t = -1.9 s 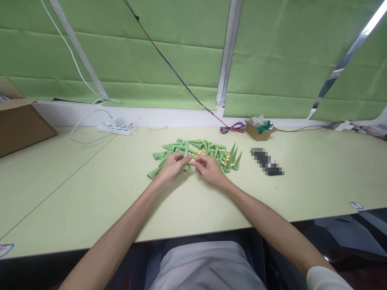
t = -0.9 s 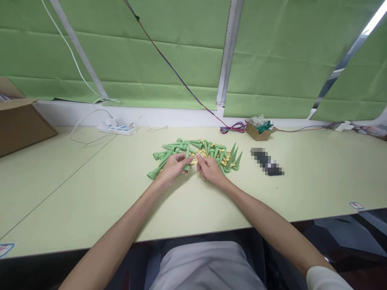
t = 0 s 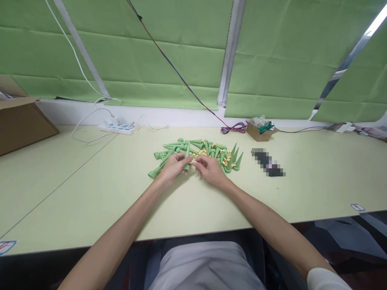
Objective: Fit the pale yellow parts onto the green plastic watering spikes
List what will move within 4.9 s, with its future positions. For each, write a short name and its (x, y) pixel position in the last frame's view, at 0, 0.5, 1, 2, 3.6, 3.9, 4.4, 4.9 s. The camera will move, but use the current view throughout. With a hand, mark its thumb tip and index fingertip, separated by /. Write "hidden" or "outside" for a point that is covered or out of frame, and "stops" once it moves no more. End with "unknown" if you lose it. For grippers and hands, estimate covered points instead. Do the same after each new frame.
right hand: (193, 162)/(195, 167) (195, 157)/(198, 172) (197, 154)/(200, 172) (193, 163)/(194, 167) (191, 164)/(195, 162) (192, 165)/(195, 164) stops

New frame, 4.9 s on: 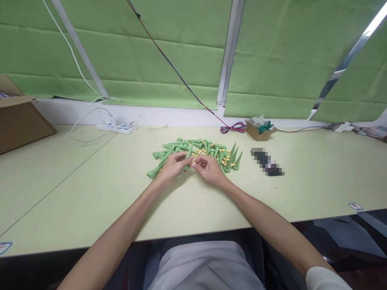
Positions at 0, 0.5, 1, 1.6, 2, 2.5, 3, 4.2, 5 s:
green plastic watering spike: (188, 156) (188, 159) (188, 159) (188, 160) (191, 162) (193, 165) (197, 165) (216, 151) (230, 147)
pale yellow valve part: (193, 162) (192, 163) (192, 164) (191, 165) (192, 166) (192, 169) (197, 173) hidden hidden
left hand: (197, 158)/(191, 163) (195, 153)/(193, 161) (195, 153)/(193, 162) (196, 152)/(191, 164) (196, 152)/(194, 164) (199, 156)/(198, 168) (201, 160)/(200, 171) (196, 158)/(196, 166) (201, 166)/(199, 173)
right hand: (192, 165)/(194, 167) (191, 164)/(195, 168) (191, 164)/(195, 170) (189, 164)/(196, 175) (199, 152)/(197, 166) (200, 150)/(201, 160) (198, 154)/(201, 162) (215, 130)/(213, 133) (233, 137)/(231, 137)

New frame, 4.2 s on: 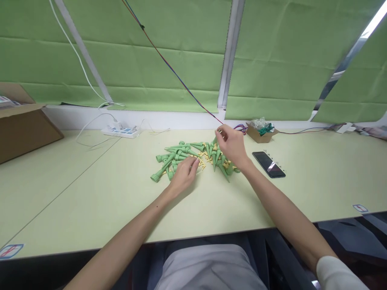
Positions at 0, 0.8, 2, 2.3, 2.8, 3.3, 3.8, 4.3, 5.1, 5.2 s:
green plastic watering spike: (218, 154) (232, 149) stops
left hand: (199, 160)/(199, 168) (204, 168)/(202, 175) (203, 171)/(202, 179) (203, 171)/(202, 179) (193, 172)/(195, 170) (188, 172)/(193, 172) (187, 172)/(194, 171) (191, 159)/(194, 160) (195, 163)/(189, 168) (195, 162)/(188, 168)
right hand: (217, 133)/(215, 136) (234, 139)/(233, 140) (231, 142)/(230, 145) (231, 139)/(232, 140) (199, 156)/(199, 159) (196, 167)/(194, 168) (201, 166)/(197, 164) (202, 168)/(198, 167) (205, 165)/(199, 166) (205, 165)/(199, 166)

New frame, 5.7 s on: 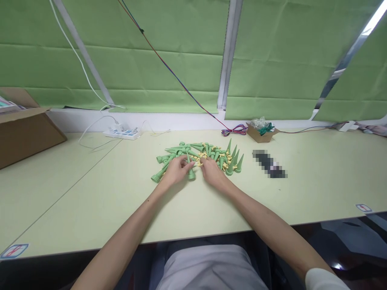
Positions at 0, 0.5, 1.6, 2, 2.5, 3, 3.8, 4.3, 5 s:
green plastic watering spike: (190, 169) (190, 176) (191, 182) stops
left hand: (196, 163)/(189, 168) (197, 164)/(187, 171) (195, 167)/(187, 174) (185, 162)/(187, 162) (191, 166)/(190, 171) (189, 164)/(190, 169) stops
right hand: (204, 166)/(199, 165) (201, 166)/(198, 170) (204, 165)/(200, 166) (206, 158)/(202, 156) (210, 163)/(205, 164) (210, 168)/(207, 169) (212, 166)/(204, 167) (212, 167)/(207, 169) (204, 168)/(202, 168)

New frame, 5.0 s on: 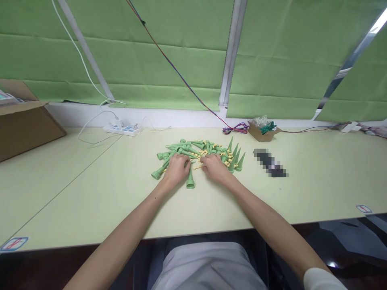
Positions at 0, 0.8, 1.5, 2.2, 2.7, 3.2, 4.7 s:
pale yellow valve part: (202, 164) (200, 162) (197, 157) (198, 158) (197, 158) (195, 156) (202, 152)
left hand: (189, 162)/(190, 166) (189, 161)/(191, 166) (194, 161)/(195, 164) (198, 165)/(199, 164) (198, 159)/(199, 163) (193, 155)/(195, 160) (194, 159)/(191, 166)
right hand: (205, 166)/(202, 166) (205, 167)/(201, 168) (201, 159)/(197, 159) (199, 159)/(194, 159) (196, 157)/(194, 165) (198, 158)/(192, 157) (203, 151)/(203, 156)

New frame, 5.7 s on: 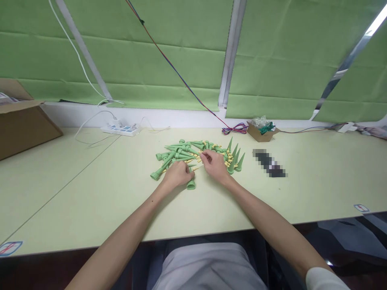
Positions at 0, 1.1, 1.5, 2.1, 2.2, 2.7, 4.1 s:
green plastic watering spike: (191, 180) (188, 166) (188, 163) stops
pale yellow valve part: (200, 155) (199, 155) (199, 155) (198, 155) (198, 155) (197, 156) (193, 160)
left hand: (191, 174)/(187, 178) (189, 159)/(186, 164) (189, 153)/(186, 160) (191, 153)/(191, 159) (192, 153)/(190, 159) stops
right hand: (201, 154)/(201, 160) (200, 155)/(200, 161) (200, 154)/(200, 160) (199, 154)/(201, 161) (199, 154)/(201, 161) (198, 156)/(200, 163) (195, 161)/(197, 168)

